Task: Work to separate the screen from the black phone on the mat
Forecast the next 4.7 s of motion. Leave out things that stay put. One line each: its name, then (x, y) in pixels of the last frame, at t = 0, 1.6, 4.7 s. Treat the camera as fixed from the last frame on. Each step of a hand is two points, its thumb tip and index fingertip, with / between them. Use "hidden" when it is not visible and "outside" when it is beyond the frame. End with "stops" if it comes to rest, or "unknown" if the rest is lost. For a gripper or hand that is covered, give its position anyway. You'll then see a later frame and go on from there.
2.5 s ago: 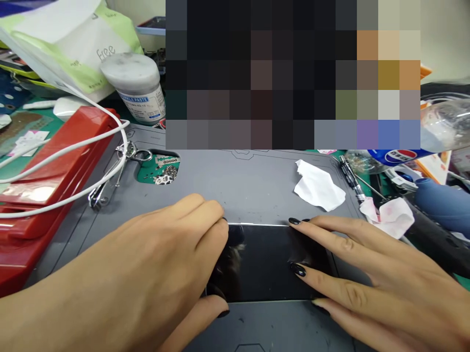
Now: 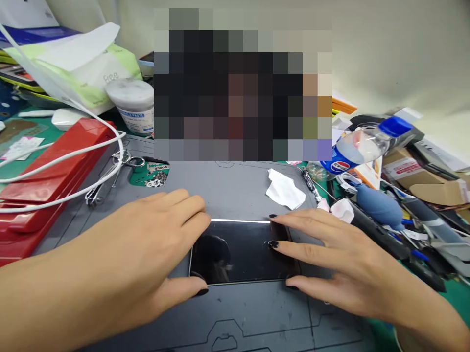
left hand: (188, 260)/(201, 236) (185, 275)/(199, 240) (195, 274)/(209, 232)
right hand: (287, 259)/(276, 249) (292, 262)/(277, 245) (289, 267)/(270, 261)

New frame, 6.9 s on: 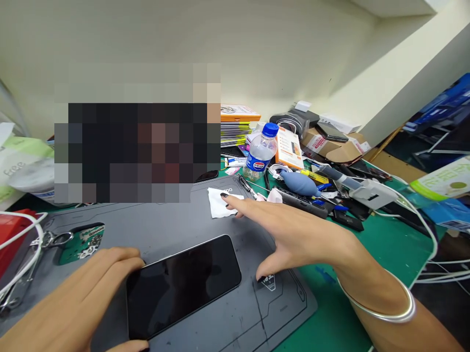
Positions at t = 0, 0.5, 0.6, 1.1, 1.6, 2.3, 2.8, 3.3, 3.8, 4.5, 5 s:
right hand: (249, 276)/(217, 197) (229, 287)/(206, 226) (214, 335)/(192, 258) (223, 279)/(230, 260) (230, 242)/(226, 242) (238, 238)/(230, 247) (242, 235)/(235, 246) (241, 249)/(233, 262) (235, 263)/(231, 277) (210, 304)/(189, 297) (235, 281)/(228, 276)

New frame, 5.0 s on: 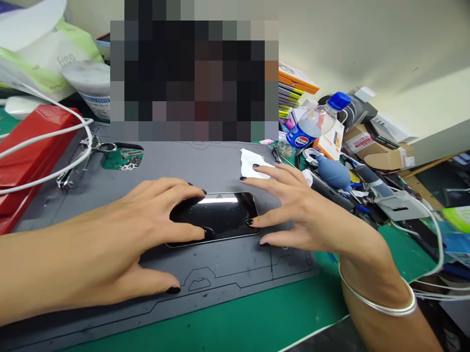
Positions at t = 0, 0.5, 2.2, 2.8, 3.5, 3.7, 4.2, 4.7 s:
left hand: (173, 268)/(204, 237) (179, 269)/(196, 239) (179, 238)/(195, 203) (176, 236)/(193, 198) (168, 230)/(173, 207) (167, 229)/(175, 208) (174, 232)/(169, 217) (170, 231)/(172, 212)
right hand: (255, 234)/(250, 228) (253, 246)/(248, 235) (238, 242)/(230, 199) (243, 227)/(240, 194) (274, 188)/(263, 182) (270, 188)/(262, 181) (272, 184)/(267, 181) (280, 173)/(267, 178)

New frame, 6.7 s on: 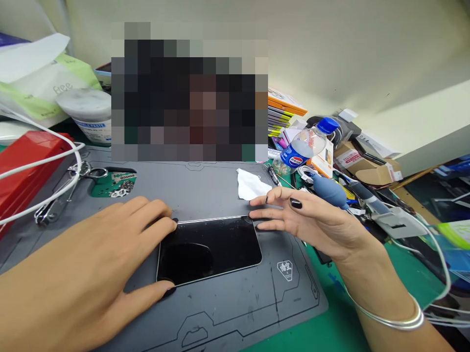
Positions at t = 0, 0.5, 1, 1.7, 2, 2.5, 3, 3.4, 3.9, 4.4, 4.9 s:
left hand: (185, 261)/(183, 241) (169, 262)/(172, 232) (157, 262)/(168, 242) (156, 262)/(167, 243) (159, 264)/(168, 242) (160, 262)/(168, 239) (193, 276)/(191, 240) (162, 263)/(167, 243) (163, 261)/(170, 237) (159, 263)/(171, 234) (157, 264)/(163, 242)
right hand: (288, 201)/(270, 201) (282, 197)/(268, 203) (284, 191)/(267, 203) (267, 213)/(269, 222) (264, 219)/(267, 225) (269, 209)/(273, 220) (253, 237)/(274, 225) (247, 246)/(268, 223) (245, 254)/(228, 230) (248, 253)/(235, 232) (253, 250)/(241, 230)

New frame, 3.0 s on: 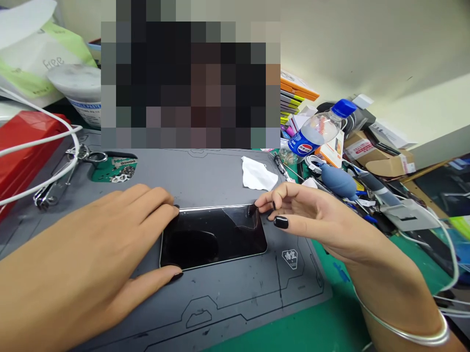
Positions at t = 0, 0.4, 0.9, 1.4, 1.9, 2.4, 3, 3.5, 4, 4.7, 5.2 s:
left hand: (198, 265)/(195, 229) (166, 251)/(172, 232) (167, 250)/(174, 227) (164, 251)/(175, 224) (161, 252)/(167, 231) (158, 252)/(166, 232) (160, 252)/(169, 230) (159, 249)/(168, 231) (159, 250)/(169, 233) (165, 255)/(172, 231) (165, 253)/(170, 231)
right hand: (261, 226)/(282, 215) (253, 236)/(275, 214) (250, 244)/(233, 220) (253, 243)/(240, 223) (258, 241)/(246, 221) (256, 239)/(242, 226) (257, 239)/(242, 228) (259, 237)/(242, 229) (260, 239)/(243, 231) (267, 235)/(243, 223) (265, 235)/(244, 225)

